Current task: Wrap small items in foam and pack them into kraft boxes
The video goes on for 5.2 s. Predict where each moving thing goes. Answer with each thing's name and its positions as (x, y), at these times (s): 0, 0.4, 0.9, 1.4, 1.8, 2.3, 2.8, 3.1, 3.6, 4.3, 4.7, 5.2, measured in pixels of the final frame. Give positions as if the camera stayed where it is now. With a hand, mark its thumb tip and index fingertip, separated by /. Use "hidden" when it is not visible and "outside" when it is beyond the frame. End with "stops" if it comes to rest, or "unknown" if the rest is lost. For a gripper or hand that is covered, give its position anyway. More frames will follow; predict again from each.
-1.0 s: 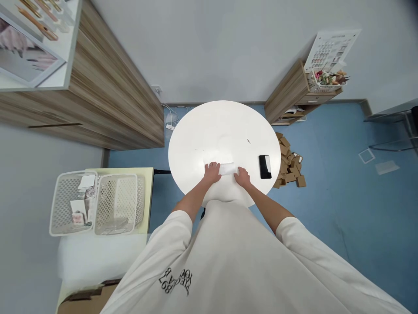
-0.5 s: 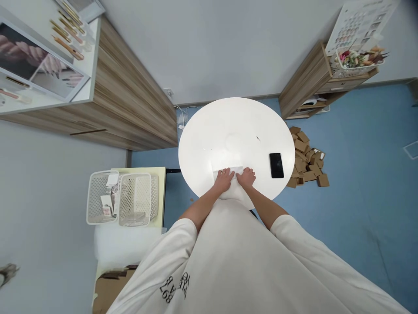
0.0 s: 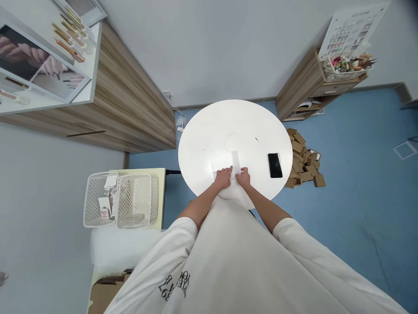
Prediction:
small item in white foam wrap: (230, 168) (225, 169) (222, 170) (222, 170) (224, 167) (228, 165) (227, 166) (228, 165) (227, 173) (225, 171) (226, 171) (207, 166)
left hand: (227, 180)/(232, 167) (220, 179)/(223, 167) (215, 178)/(209, 174) (217, 177)/(213, 175) (222, 177)/(220, 175) (227, 177)/(229, 176) (223, 180)/(227, 175) (223, 182)/(229, 174) (228, 188)/(228, 182) (221, 185)/(223, 176) (221, 189)/(227, 178) (203, 181)/(207, 171)
right hand: (238, 175)/(240, 171) (230, 177)/(229, 174) (230, 179)/(228, 172) (230, 179)/(228, 172) (230, 179)/(228, 172) (234, 181)/(231, 172) (234, 183)/(229, 174) (235, 188)/(229, 175) (234, 186)/(230, 184) (228, 171)/(227, 167) (232, 179)/(229, 172) (212, 175)/(210, 166)

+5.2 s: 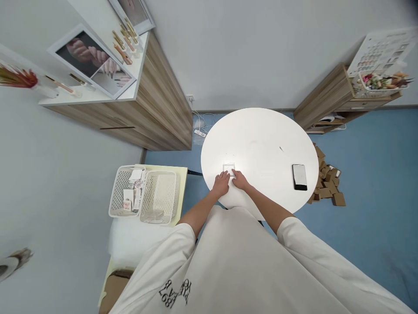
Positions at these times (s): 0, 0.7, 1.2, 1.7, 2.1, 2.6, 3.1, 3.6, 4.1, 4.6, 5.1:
small item in white foam wrap: (229, 170) (218, 167) stops
brown kraft folding box: (114, 291) (114, 291) (114, 291) (114, 291) (114, 291) (114, 291) (135, 289) (131, 295) (121, 308) (122, 302) (167, 236)
left hand: (226, 185)/(231, 175) (217, 182)/(221, 170) (230, 198)/(230, 185) (242, 240)/(241, 226) (221, 267)/(217, 251) (161, 311)/(155, 302) outside outside outside outside (173, 308)/(174, 293)
right hand: (234, 180)/(232, 170) (234, 182)/(232, 175) (247, 196)/(244, 188) (258, 234)/(254, 224) (238, 251)/(234, 241) (179, 288)/(175, 279) (161, 301)/(159, 292) (150, 311)/(143, 304) outside outside (183, 278)/(171, 271)

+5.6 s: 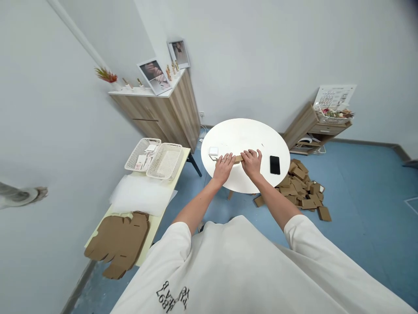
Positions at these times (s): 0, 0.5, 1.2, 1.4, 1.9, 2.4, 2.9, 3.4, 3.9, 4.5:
left hand: (228, 166)/(236, 156) (230, 172)/(236, 167) (229, 174)/(232, 162) (228, 172)/(231, 160) (231, 169)/(234, 160) (234, 163)/(236, 158) (234, 163)/(237, 155) (233, 162)/(237, 157) (222, 160)/(224, 152) (225, 159)/(227, 156)
right hand: (243, 159)/(239, 154) (247, 170)/(248, 164) (242, 168)/(243, 165) (243, 167)/(246, 163) (243, 168)/(246, 159) (246, 156)/(248, 156) (246, 147)/(246, 148) (239, 161)/(241, 152) stops

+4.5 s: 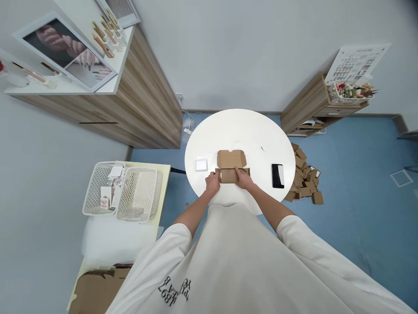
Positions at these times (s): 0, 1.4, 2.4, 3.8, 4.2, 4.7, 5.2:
left hand: (217, 180)/(219, 173) (222, 182)/(226, 172) (223, 182)/(227, 169) (221, 182)/(227, 170) (221, 182)/(226, 170) (203, 167)/(200, 162) (202, 166)/(196, 164)
right hand: (237, 182)/(236, 166) (236, 183)/(236, 166) (246, 179)/(245, 172) (236, 185)/(241, 181) (240, 182)/(237, 171) stops

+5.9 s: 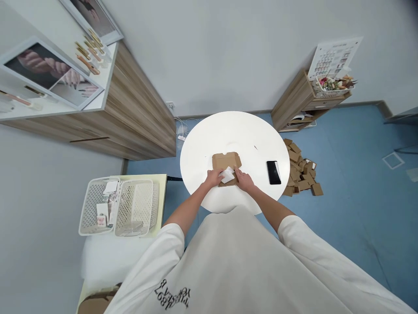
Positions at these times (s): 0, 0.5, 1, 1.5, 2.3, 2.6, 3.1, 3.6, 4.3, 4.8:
left hand: (223, 176)/(224, 172) (229, 180)/(232, 177) (225, 182)/(230, 179) (219, 169)/(218, 166) (210, 158)/(217, 163) (216, 169)/(218, 170) (217, 187)/(218, 179) (218, 184)/(215, 172) (216, 172)/(217, 167) (215, 175)/(217, 168)
right hand: (238, 182)/(234, 166) (238, 183)/(235, 166) (238, 181)/(237, 168) (238, 167)/(238, 163) (248, 157)/(238, 161) (240, 165)/(236, 167) (236, 186)/(236, 178) (238, 182)/(238, 170) (239, 172)/(236, 165) (238, 174)/(235, 165)

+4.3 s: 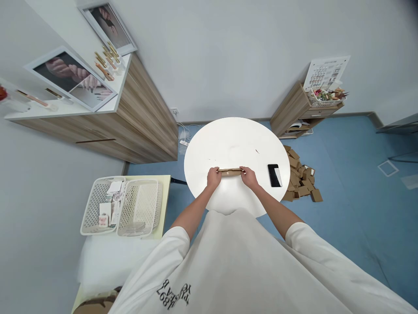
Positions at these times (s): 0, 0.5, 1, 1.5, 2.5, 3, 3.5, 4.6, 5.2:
brown kraft folding box: (230, 172) (229, 172) (228, 173) (229, 176) (241, 178) (289, 184) (333, 185) hidden hidden
left hand: (220, 172)/(221, 168) (219, 176)/(221, 169) (219, 182)/(218, 169) (219, 181)/(217, 172) (231, 189)/(230, 177) (280, 195)/(278, 180) (322, 193)/(319, 178) (303, 194)/(300, 183) (258, 198)/(254, 186)
right hand: (242, 173)/(239, 167) (242, 175)/(238, 166) (238, 180)/(240, 168) (240, 176)/(242, 170) (250, 188)/(253, 177) (301, 196)/(301, 185) (341, 199)/(344, 190) (320, 197)/(314, 192) (268, 195)/(263, 190)

